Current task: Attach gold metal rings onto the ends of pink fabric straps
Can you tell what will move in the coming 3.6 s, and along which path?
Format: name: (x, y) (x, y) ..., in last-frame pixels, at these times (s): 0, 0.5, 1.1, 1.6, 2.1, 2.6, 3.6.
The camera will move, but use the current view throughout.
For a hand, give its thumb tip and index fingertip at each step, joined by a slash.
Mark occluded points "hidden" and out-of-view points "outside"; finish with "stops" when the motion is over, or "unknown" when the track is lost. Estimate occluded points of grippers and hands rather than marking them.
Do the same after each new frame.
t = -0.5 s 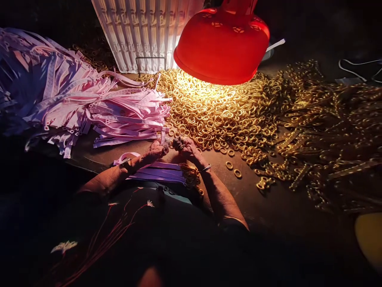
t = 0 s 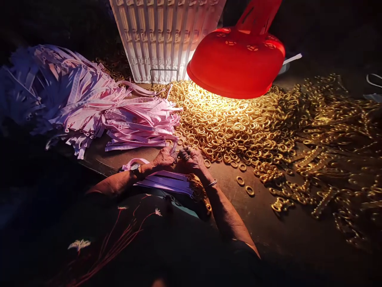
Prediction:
pink fabric strap: (136, 162) (163, 158) (160, 164) (138, 161) (139, 162) (141, 163) (144, 163)
gold metal ring: (180, 154) (180, 148) (192, 145) (190, 148) (189, 150) (186, 175) (183, 185)
right hand: (179, 150)/(181, 157) (181, 148)/(181, 148) (196, 144)/(194, 148) (194, 145)/(191, 150) (190, 142)/(192, 149) (177, 183)/(183, 181) (171, 190)/(177, 192)

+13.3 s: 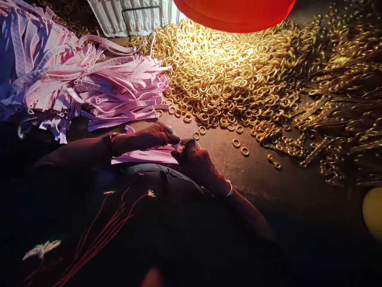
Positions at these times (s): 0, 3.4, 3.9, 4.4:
left hand: (180, 141)/(170, 142) (163, 131)/(158, 134) unknown

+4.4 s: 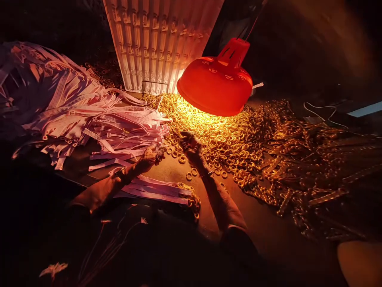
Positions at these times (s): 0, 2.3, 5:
pink fabric strap: (124, 163) (128, 164) (136, 180)
gold metal ring: (182, 136) (168, 162) (169, 195)
left hand: (165, 153)/(163, 151) (169, 162)/(161, 165) (176, 204)/(164, 201)
right hand: (178, 141)/(177, 136) (166, 167)/(168, 169) (159, 203)/(166, 204)

